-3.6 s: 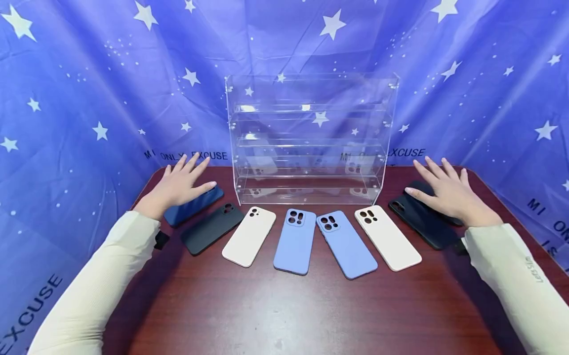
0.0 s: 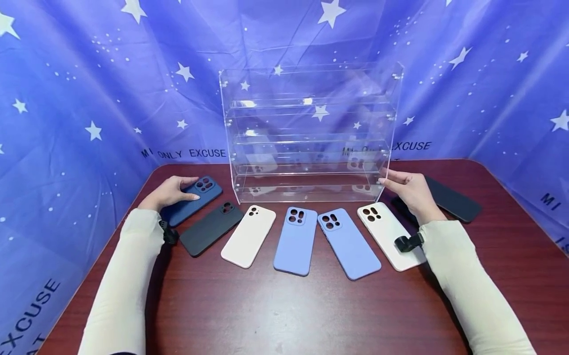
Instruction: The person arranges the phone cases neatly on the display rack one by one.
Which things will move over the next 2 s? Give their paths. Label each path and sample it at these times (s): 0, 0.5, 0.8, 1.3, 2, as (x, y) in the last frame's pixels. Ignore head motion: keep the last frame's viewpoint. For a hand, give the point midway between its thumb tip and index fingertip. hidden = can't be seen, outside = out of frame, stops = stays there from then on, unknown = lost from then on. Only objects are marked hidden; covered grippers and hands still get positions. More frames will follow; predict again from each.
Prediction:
navy blue phone case: (193, 200) (185, 198) (181, 187) (202, 130) (288, 40)
left hand: (202, 188) (191, 183) (186, 166) (196, 108) (274, 14)

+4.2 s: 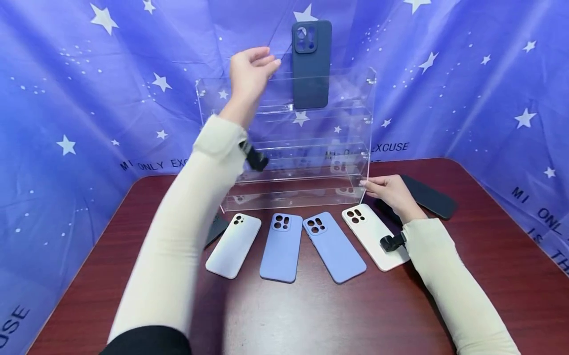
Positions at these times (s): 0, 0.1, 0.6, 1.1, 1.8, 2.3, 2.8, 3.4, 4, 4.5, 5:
black phone case: (217, 229) (217, 229) (217, 229) (217, 229) (217, 229) (185, 243) (188, 244) (183, 245) (172, 185) (209, 97) hidden
left hand: (278, 55) (270, 73) (227, 181) (225, 211) (212, 215) (214, 222) (214, 214) (207, 209) (191, 145) (194, 50) unknown

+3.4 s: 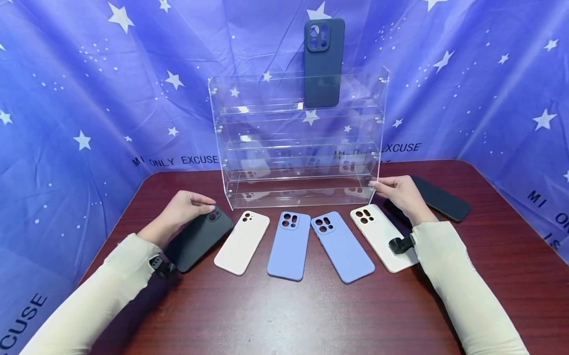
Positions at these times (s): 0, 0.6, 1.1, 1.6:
black phone case: (199, 239) (200, 180) (227, 94) hidden
left hand: (216, 206) (203, 142) (209, 48) unknown

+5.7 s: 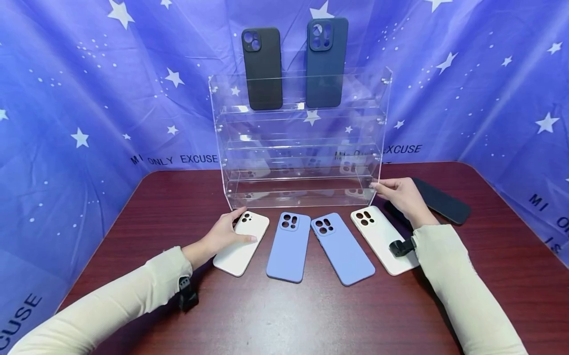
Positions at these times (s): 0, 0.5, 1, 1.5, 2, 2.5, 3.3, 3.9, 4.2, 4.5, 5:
white phone case with small camera cutout: (241, 245) (241, 245) (240, 244) (238, 237) (242, 196) (254, 137) (287, 74) (313, 80) (320, 91) (323, 98) (328, 108)
left hand: (253, 223) (254, 225) (248, 217) (242, 203) (238, 162) (243, 101) (268, 40) (295, 49) (307, 59) (311, 69) (319, 81)

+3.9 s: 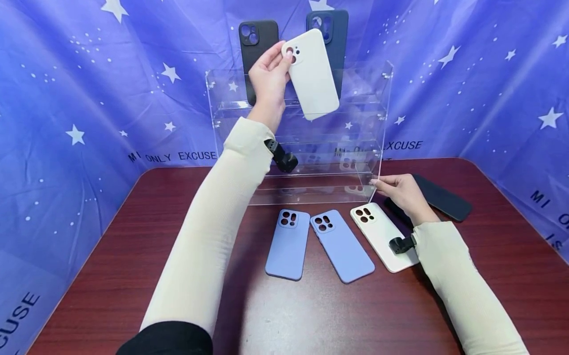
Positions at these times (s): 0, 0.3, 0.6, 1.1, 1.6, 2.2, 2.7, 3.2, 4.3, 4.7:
white phone case with small camera cutout: (312, 75) (319, 86) (322, 94) (327, 104) stops
left hand: (294, 43) (306, 53) (310, 63) (318, 76) (316, 83) (303, 187) (295, 216) (297, 220) (291, 216) (285, 204)

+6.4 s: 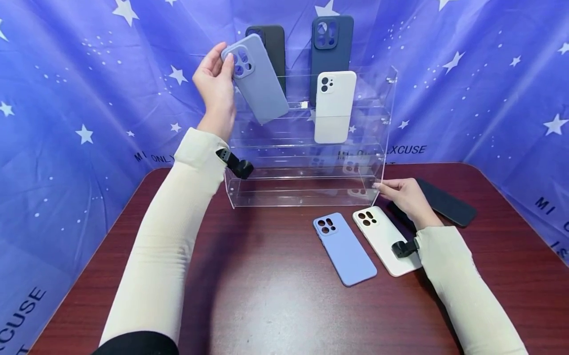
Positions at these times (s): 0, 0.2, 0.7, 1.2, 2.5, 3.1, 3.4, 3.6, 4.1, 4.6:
light blue phone case: (257, 80) (260, 85) (263, 99) (267, 107) stops
left hand: (233, 45) (235, 52) (246, 64) (255, 71) (220, 113) (218, 168) (225, 175) (227, 177) stops
right hand: (381, 184) (381, 183) (381, 183) (381, 184) (382, 185) (421, 190) (436, 192) stops

